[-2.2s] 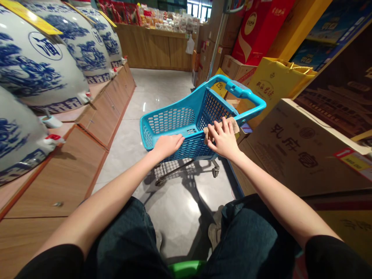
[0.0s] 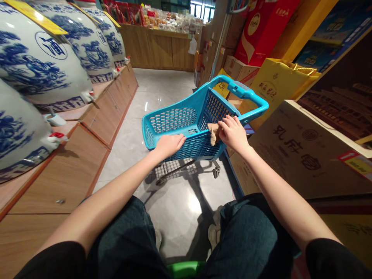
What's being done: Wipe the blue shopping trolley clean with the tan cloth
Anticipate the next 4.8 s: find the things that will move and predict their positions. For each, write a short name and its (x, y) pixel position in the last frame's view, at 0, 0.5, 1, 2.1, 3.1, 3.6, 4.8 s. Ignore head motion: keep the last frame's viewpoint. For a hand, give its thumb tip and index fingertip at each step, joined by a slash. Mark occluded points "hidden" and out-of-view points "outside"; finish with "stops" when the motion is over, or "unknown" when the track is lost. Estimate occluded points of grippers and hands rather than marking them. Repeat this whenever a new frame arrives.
tan cloth: (214, 132) (214, 132) (214, 133) (204, 136) (213, 132) (213, 131) (209, 135)
right hand: (219, 131)/(216, 125) (217, 131)/(216, 127) (217, 134)/(215, 127) (210, 140)/(207, 129) (217, 130)/(215, 129) (217, 134)/(215, 124) (214, 138)/(212, 125)

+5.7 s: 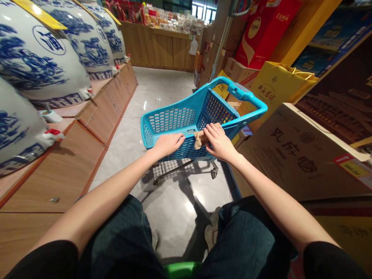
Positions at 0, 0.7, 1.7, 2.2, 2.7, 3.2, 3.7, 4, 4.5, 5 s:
tan cloth: (200, 139) (207, 135) (196, 135) (195, 134) (187, 136) (179, 134) (183, 133) (174, 135) (165, 136) (178, 134)
left hand: (185, 138)/(183, 139) (198, 149)/(203, 136) (192, 145)/(192, 131) (188, 142)/(188, 140) (192, 146)/(193, 130) (189, 142)/(188, 127) (192, 144)/(194, 129) (183, 145)/(185, 131) (173, 145)/(173, 131) (191, 143)/(189, 128)
right hand: (209, 143)/(204, 129) (222, 133)/(222, 119) (217, 137)/(215, 121) (220, 132)/(218, 115) (216, 131)/(216, 119) (214, 134)/(210, 122) (217, 135)/(212, 123) (218, 133)/(214, 122) (217, 135)/(213, 122) (215, 133)/(213, 122)

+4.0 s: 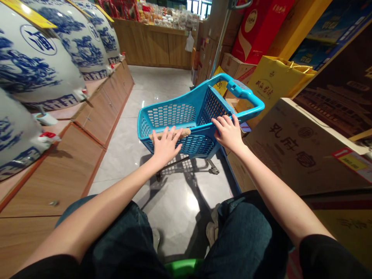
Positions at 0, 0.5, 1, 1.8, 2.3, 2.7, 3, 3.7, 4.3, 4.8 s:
tan cloth: (173, 134) (164, 136) (177, 134) (166, 136) (166, 136) (166, 136) (165, 136) (170, 135) (169, 136) (164, 134)
left hand: (181, 144)/(183, 130) (171, 145)/(171, 130) (190, 142)/(187, 126) (172, 146)/(175, 133) (173, 145)/(173, 131) (173, 144)/(169, 131) (170, 140)/(166, 127) (180, 147)/(180, 133) (173, 140)/(170, 126) (171, 136)/(166, 124)

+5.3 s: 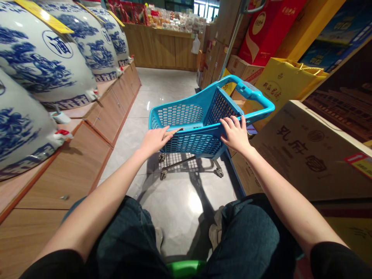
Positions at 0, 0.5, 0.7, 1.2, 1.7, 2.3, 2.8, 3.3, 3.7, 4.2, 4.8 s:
tan cloth: (169, 134) (169, 135) (168, 134) (171, 134) (171, 135) (178, 137) (180, 139) (177, 141) (180, 143) (178, 141) (178, 140)
left hand: (173, 136)/(170, 127) (177, 136)/(170, 125) (183, 141)/(176, 128) (185, 145)/(181, 129) (181, 143)/(178, 130) (175, 142)/(182, 137) (175, 138)/(177, 132) (171, 139)/(172, 137) (177, 139)/(175, 132) (173, 137)/(172, 134) (182, 143)/(179, 130)

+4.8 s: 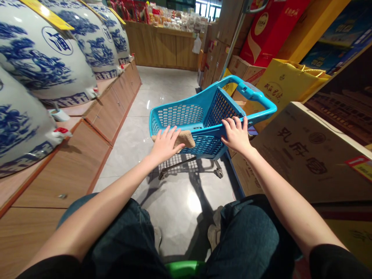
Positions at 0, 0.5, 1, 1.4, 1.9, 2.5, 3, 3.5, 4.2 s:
left hand: (183, 143)/(180, 129) (185, 146)/(183, 130) (183, 141)/(179, 128) (184, 143)/(182, 130) (186, 145)/(182, 130) (180, 143)/(177, 129) (179, 141)/(175, 127) (181, 141)/(176, 128) (189, 148)/(182, 131)

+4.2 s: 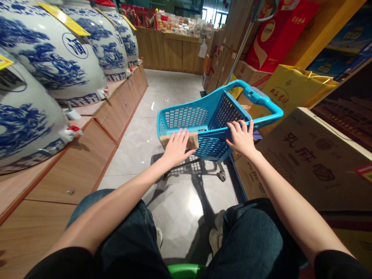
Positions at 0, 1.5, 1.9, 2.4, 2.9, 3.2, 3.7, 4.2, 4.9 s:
left hand: (194, 149)/(187, 132) (190, 146)/(188, 132) (192, 148)/(189, 133) (189, 146)/(187, 132) (189, 145)/(186, 131) (194, 151)/(191, 134) (192, 150)/(191, 134) (189, 150)/(188, 134) (183, 140)/(174, 127)

